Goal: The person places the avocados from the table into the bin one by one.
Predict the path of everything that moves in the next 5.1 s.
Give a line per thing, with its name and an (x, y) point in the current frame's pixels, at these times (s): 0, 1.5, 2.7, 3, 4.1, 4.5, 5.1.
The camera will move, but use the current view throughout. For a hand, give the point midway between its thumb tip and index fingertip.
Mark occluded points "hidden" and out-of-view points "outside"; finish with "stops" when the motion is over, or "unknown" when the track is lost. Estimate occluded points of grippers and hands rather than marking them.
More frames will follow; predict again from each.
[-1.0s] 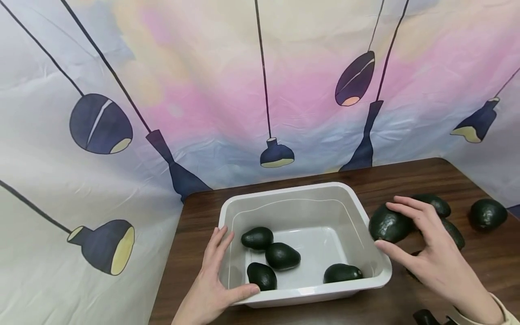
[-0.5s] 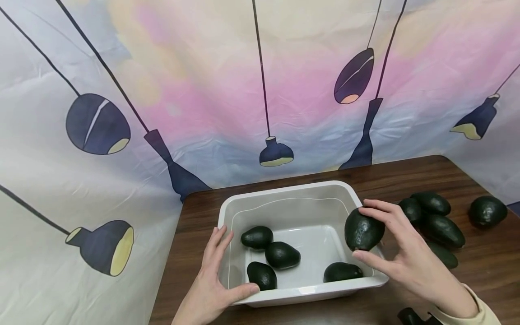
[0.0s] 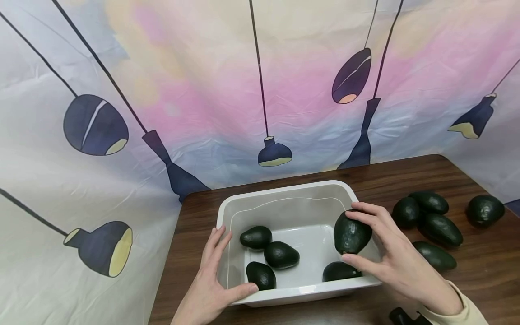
dark green avocado: (353, 233) (293, 235) stops
dark green avocado: (435, 256) (435, 256) (424, 253) (423, 253) (435, 245) (438, 231) (395, 222)
right hand: (339, 238) (428, 224) (414, 244) (413, 244) (424, 236) (425, 223) (381, 221)

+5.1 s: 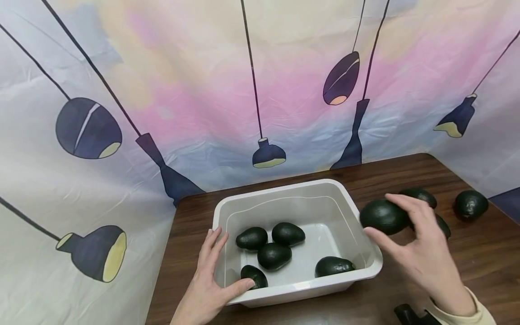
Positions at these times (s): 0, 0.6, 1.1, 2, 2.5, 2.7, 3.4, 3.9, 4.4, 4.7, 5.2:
dark green avocado: (385, 217) (311, 261) (293, 258) stops
dark green avocado: (440, 227) (440, 227) (440, 227) (440, 227) (427, 221) (426, 220) (429, 221) (436, 215) (437, 204) (432, 198) (387, 198)
right hand: (372, 216) (302, 247) (338, 231) (436, 205) (422, 216) (419, 213) (423, 216) (430, 210) (430, 196) (424, 191) (377, 195)

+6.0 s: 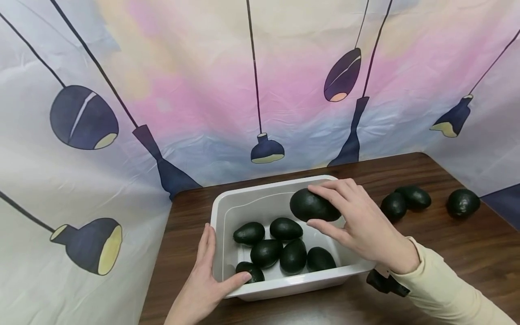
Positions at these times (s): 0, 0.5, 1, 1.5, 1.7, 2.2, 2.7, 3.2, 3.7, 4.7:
dark green avocado: (314, 207) (291, 228) (273, 273) stops
dark green avocado: (463, 203) (463, 203) (463, 203) (463, 203) (463, 203) (461, 200) (464, 201) (466, 199) (466, 177) (410, 164)
right hand: (303, 207) (280, 230) (304, 219) (434, 159) (471, 164) (461, 186) (466, 193) (466, 191) (465, 167) (401, 160)

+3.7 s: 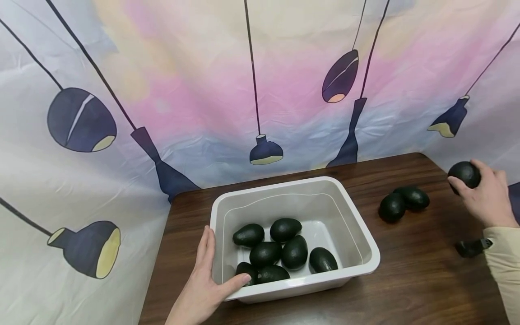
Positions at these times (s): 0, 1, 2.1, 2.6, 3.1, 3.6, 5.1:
dark green avocado: (464, 177) (411, 164) (319, 218) (304, 240) (306, 271) stops
right hand: (463, 167) (400, 161) (304, 221) (293, 232) (352, 187) (391, 179) (382, 203)

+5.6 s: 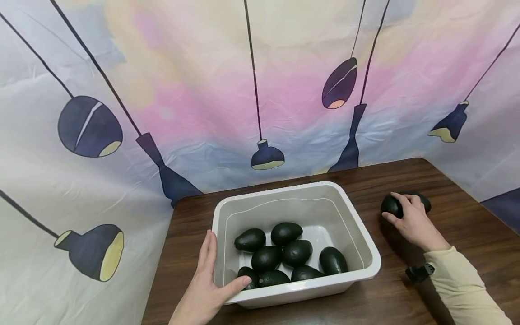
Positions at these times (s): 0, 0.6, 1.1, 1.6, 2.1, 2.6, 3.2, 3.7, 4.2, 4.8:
dark green avocado: (393, 207) (385, 186) (349, 186) (316, 213) (299, 251) (316, 257) stops
right hand: (383, 202) (373, 182) (338, 188) (302, 220) (299, 236) (357, 189) (404, 180) (402, 193) (405, 199) (405, 196)

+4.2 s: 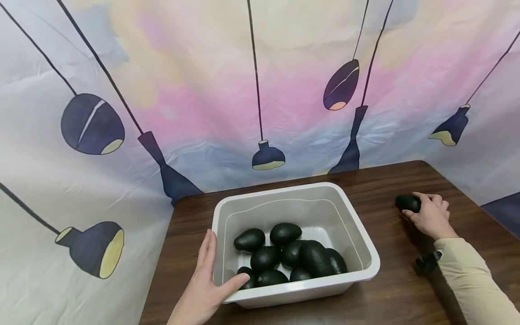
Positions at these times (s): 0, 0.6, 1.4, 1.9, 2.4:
dark green avocado: (409, 204) (411, 202) (387, 176) (338, 201) (303, 224)
right hand: (405, 201) (406, 198) (381, 176) (337, 200) (307, 220)

